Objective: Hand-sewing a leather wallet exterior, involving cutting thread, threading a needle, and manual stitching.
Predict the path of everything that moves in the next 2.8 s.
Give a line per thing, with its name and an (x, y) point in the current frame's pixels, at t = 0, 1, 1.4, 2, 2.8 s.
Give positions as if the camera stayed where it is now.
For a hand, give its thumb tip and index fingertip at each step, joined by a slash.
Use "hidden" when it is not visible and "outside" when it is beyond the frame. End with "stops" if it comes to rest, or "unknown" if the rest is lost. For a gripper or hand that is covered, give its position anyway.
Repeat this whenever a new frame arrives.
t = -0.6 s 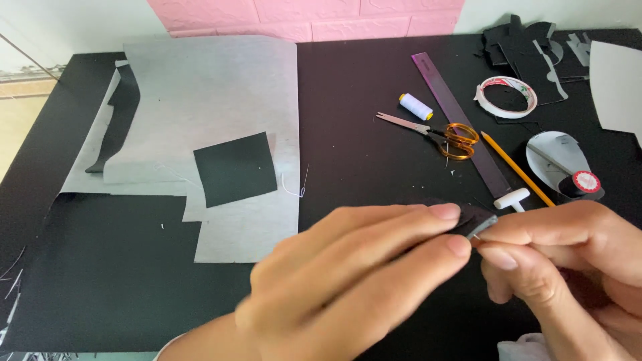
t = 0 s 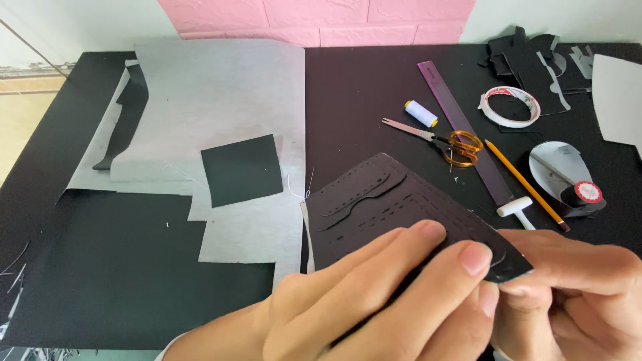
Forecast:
black leather wallet piece: (396, 221) (378, 198) (358, 174) (386, 203) (413, 232)
left hand: (472, 281)/(489, 285) (442, 285)/(463, 287) (432, 229)/(438, 225) (433, 219)/(452, 210) (440, 219)/(424, 179)
right hand: (517, 278)/(519, 270) (489, 282)/(479, 261) (516, 227)/(491, 201) (461, 199)/(450, 199) (573, 76)/(580, 68)

